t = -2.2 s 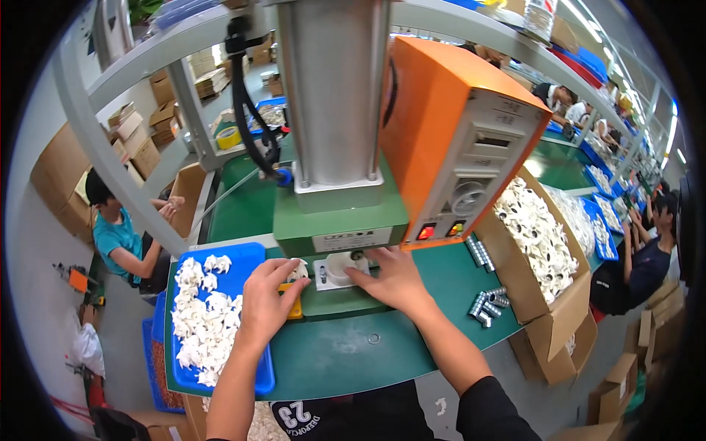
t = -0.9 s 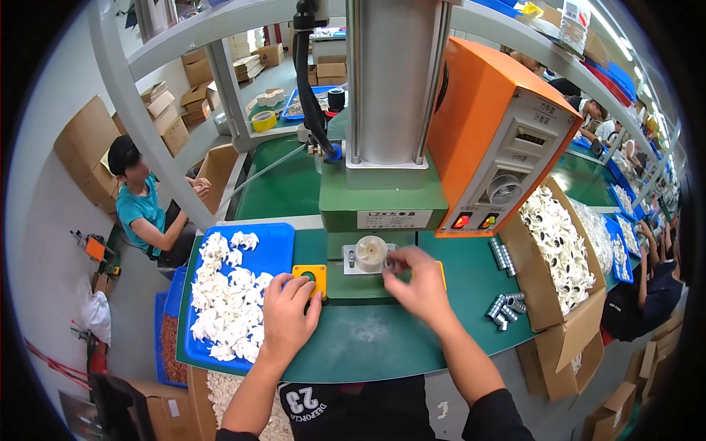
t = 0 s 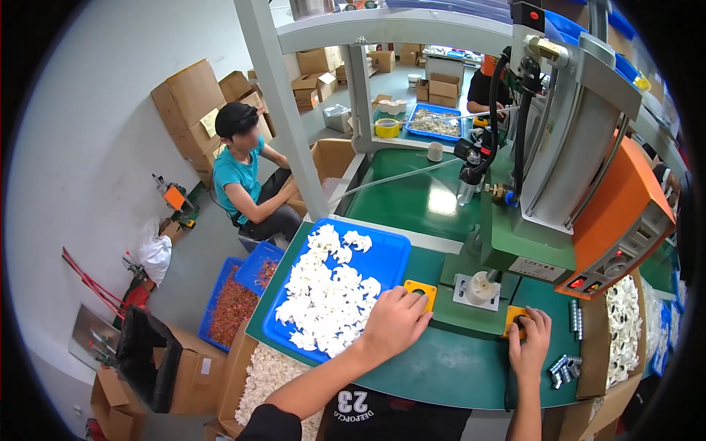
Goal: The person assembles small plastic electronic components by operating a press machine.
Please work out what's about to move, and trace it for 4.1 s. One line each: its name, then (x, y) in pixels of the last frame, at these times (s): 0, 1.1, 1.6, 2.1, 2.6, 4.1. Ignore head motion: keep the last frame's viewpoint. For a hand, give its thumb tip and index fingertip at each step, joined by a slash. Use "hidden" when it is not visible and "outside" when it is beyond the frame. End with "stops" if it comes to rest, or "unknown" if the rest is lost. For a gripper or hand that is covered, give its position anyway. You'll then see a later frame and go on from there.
left hand: (427, 313)/(426, 298) (374, 261)/(372, 250) (377, 262)/(379, 247) (380, 258)/(383, 245) (395, 260)/(395, 241) (547, 323)/(548, 311)
right hand: (516, 328)/(523, 322) (472, 277)/(485, 266) (596, 299)/(617, 289) (556, 321)/(567, 318) (556, 318)/(565, 313) (566, 343)/(580, 335)

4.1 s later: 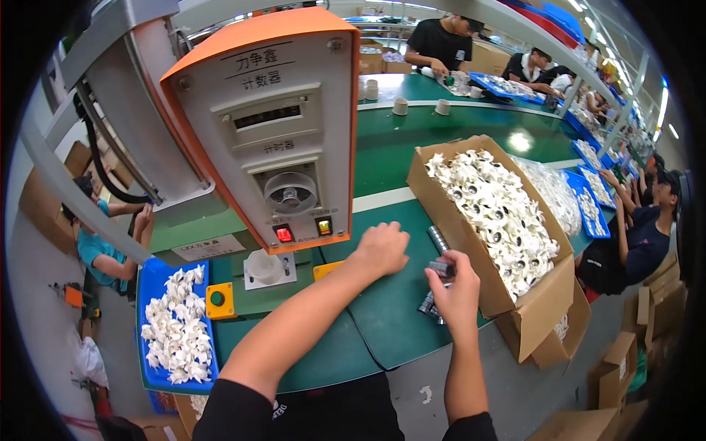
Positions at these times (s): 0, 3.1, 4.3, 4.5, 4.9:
white plastic part: hidden (190, 279) (247, 267) (259, 265) (256, 267)
stack of metal rings: (441, 268) (241, 367) (301, 344) (307, 337) (268, 252)
left hand: (403, 256)/(397, 244) (191, 279)/(193, 267) (285, 283)/(279, 257) (281, 293)/(273, 263) (236, 315)/(229, 299)
right hand: (430, 271)/(445, 255) outside (312, 349)/(317, 331) (316, 340)/(321, 329) (277, 258)/(289, 246)

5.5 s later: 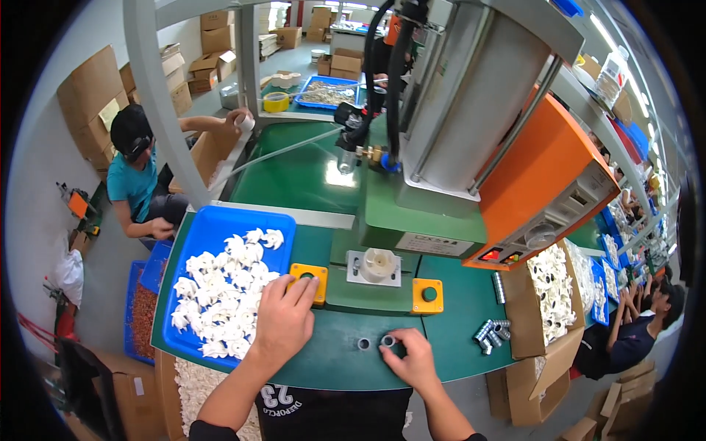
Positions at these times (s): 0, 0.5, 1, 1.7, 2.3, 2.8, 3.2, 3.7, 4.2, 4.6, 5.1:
white plastic part: (272, 238) (272, 238) (284, 235) (304, 231) (368, 262) (385, 264) (376, 264) stops
white plastic part: hidden hidden hidden hidden hidden hidden (251, 241) (251, 241) (251, 241) (251, 241) (283, 249)
stack of metal rings: (388, 342) (388, 344) (388, 344) (388, 344) (388, 344) (385, 341) (399, 291) (398, 293) (390, 337) stops
left hand: (306, 308)/(315, 280) (305, 309)/(314, 283) (275, 242)/(284, 230) (295, 241)/(304, 225) (364, 262)/(373, 249) (374, 268)/(382, 256) (325, 290)/(329, 273) (304, 303)/(311, 283) (296, 303)/(309, 282) (285, 275)/(299, 263) (253, 243)/(263, 232)
right hand: (382, 348)/(391, 337) (416, 313)/(434, 294) (416, 306)/(430, 288) (356, 252)/(371, 240) (489, 248)/(530, 232) (373, 350)/(386, 326) (386, 294)/(407, 267) (389, 296)/(405, 279) (411, 320)/(432, 303) (420, 308)/(433, 296) (383, 281)/(405, 255)

